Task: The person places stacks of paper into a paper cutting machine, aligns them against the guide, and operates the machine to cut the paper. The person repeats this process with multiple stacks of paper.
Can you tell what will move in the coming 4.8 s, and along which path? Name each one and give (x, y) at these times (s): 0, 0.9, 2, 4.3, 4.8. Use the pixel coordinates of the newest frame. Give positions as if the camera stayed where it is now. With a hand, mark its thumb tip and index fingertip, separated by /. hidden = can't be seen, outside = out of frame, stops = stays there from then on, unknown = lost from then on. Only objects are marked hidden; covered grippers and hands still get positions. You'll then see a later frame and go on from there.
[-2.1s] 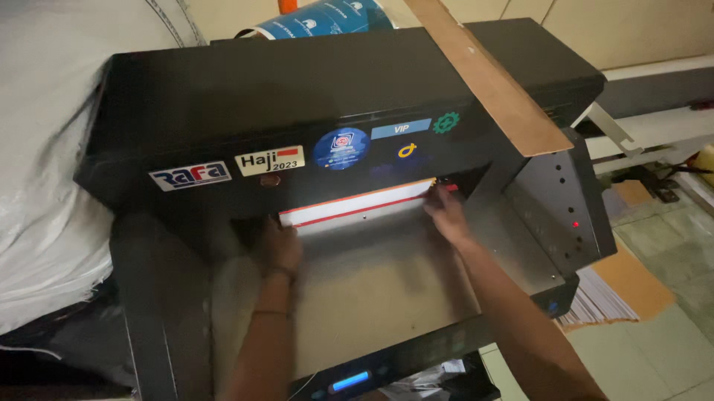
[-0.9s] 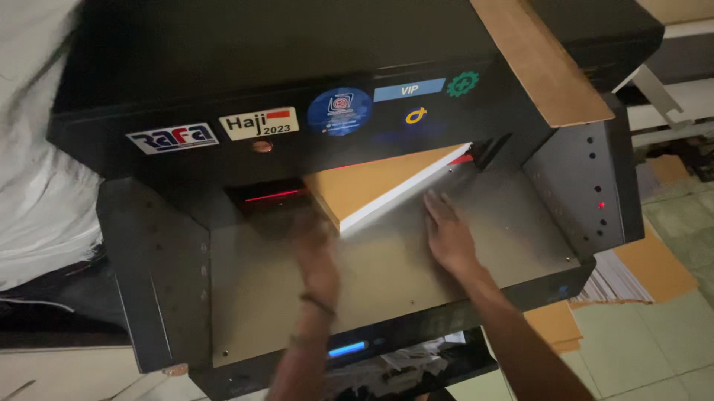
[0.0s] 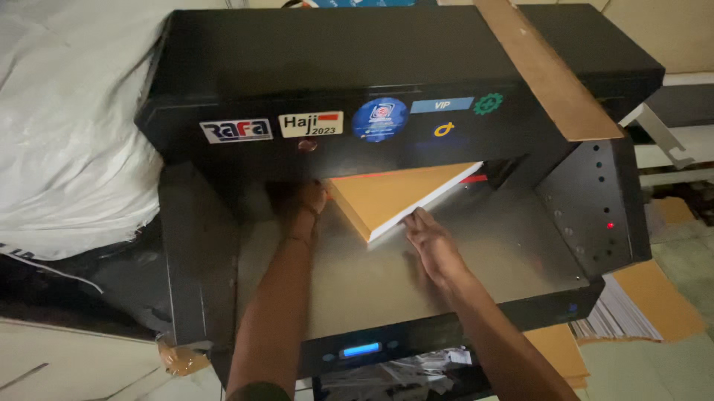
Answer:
paper stack with tan cover: (390, 195) (398, 230) (396, 229) (380, 186) (381, 181)
left hand: (323, 179)/(322, 191) (344, 335)/(340, 303) (472, 334)/(440, 312) (372, 211)/(363, 193) (327, 189)/(308, 192)
right hand: (412, 236)/(418, 213) (472, 270)/(452, 245) (504, 262)/(491, 241) (412, 193)/(411, 190) (441, 172)/(450, 165)

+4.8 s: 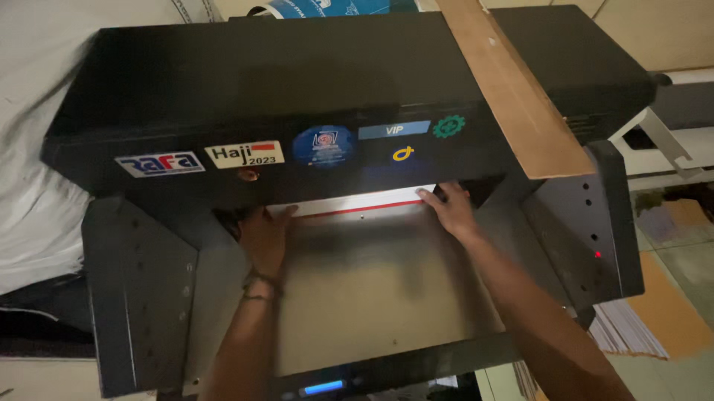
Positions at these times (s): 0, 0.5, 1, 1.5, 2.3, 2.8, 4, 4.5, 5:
long brown cardboard strip: (510, 84) (510, 84) (510, 84) (510, 84) (510, 84) (510, 84) (510, 84) (381, 178) (375, 236)
left hand: (297, 212)/(277, 215) (295, 212)/(278, 211) (289, 212)/(277, 219) (296, 221)/(277, 222) (312, 209)/(291, 207) (298, 208)/(286, 212) (306, 266)/(261, 240) outside/(255, 371) (273, 253)/(247, 258)
right hand: (418, 194)/(431, 183) (420, 197)/(430, 186) (424, 194)/(431, 189) (414, 202)/(432, 202) (419, 200)/(435, 208) (419, 198)/(440, 201) (474, 232)/(454, 207) (523, 254)/(525, 249) (470, 240)/(474, 239)

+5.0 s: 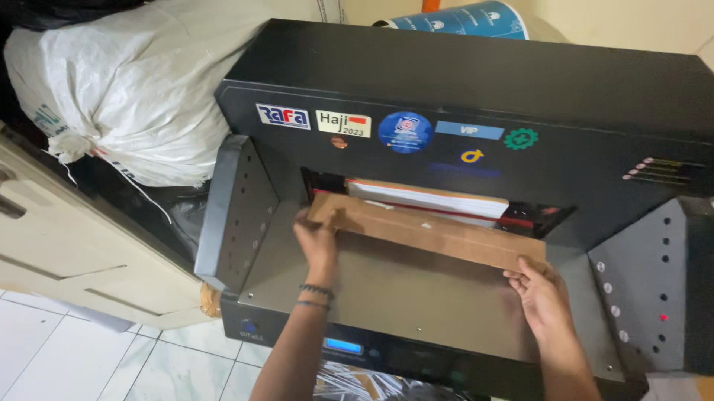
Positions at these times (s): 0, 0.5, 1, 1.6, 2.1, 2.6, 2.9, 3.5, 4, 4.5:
long brown cardboard strip: (426, 232) (433, 208) (428, 195) stops
left hand: (336, 217)/(314, 217) (334, 196)/(327, 192) (344, 201)/(334, 185) (345, 203)/(335, 184) (345, 206)/(329, 183) (343, 203)/(336, 186) (344, 202)/(330, 182) (341, 231)/(338, 220) (251, 342)/(238, 317) (249, 338)/(236, 327)
right hand: (520, 268)/(524, 267) (520, 241)/(546, 241) (511, 229)/(543, 220) (508, 233)/(542, 217) (510, 233)/(545, 218) (509, 234)/(543, 217) (511, 233)/(545, 217) (508, 280)/(522, 259) outside/(631, 389) (602, 395)/(632, 382)

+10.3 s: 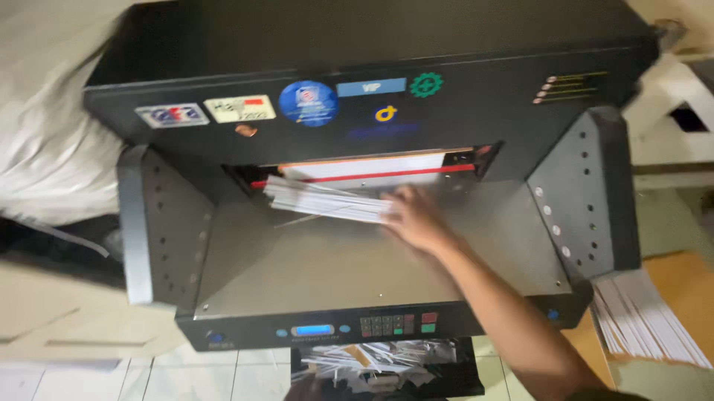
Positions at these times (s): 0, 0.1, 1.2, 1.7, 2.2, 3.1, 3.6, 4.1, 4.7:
paper stack with tan cover: (363, 169) (363, 169) (363, 169) (363, 169) (363, 169) (361, 177) (354, 180) (334, 216) (359, 207)
long brown cardboard strip: (368, 158) (368, 158) (368, 158) (375, 189) (520, 69) (450, 50) stops
bunch of white paper offcuts: (331, 202) (314, 230) hidden hidden hidden hidden hidden hidden hidden
right hand: (386, 224)/(384, 207) (366, 274)/(360, 252) (451, 224)/(449, 205) (469, 212)/(463, 202) (610, 196)/(599, 182) (432, 193)/(440, 165) (436, 225)/(440, 198) (435, 207)/(437, 187) (440, 274)/(434, 245)

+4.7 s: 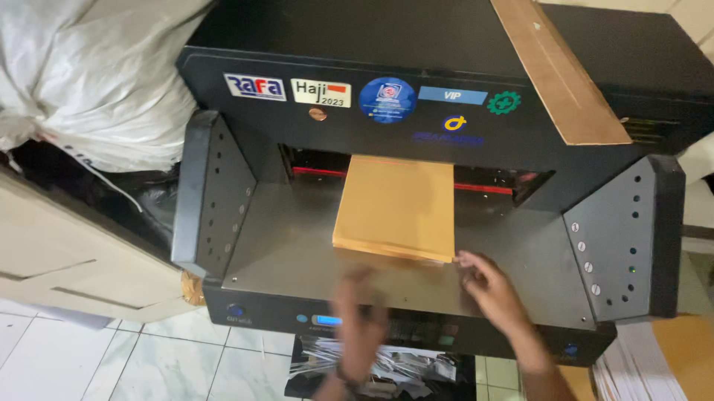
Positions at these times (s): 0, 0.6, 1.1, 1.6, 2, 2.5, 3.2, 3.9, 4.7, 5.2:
paper stack with tan cover: (397, 206) (398, 200) (401, 176) stops
long brown cardboard strip: (552, 67) (552, 67) (552, 67) (552, 67) (552, 67) (552, 67) (552, 67) (395, 222) (400, 174) (406, 161)
left hand: (383, 306)/(380, 280) (362, 240)/(345, 219) (368, 188)/(356, 175) (373, 182)/(357, 180) (374, 183)/(355, 178) (376, 179)/(355, 176) (359, 224)/(358, 210) (308, 246)/(304, 234) (319, 181)/(324, 182) (332, 164)/(337, 166)
right hand: (466, 284)/(463, 256) (428, 246)/(440, 250) (429, 190)/(445, 201) (433, 184)/(453, 200) (435, 183)/(451, 195) (430, 184)/(453, 198) (455, 228)/(453, 214) (530, 246)/(529, 233) (504, 198)/(503, 197) (494, 178)/(491, 184)

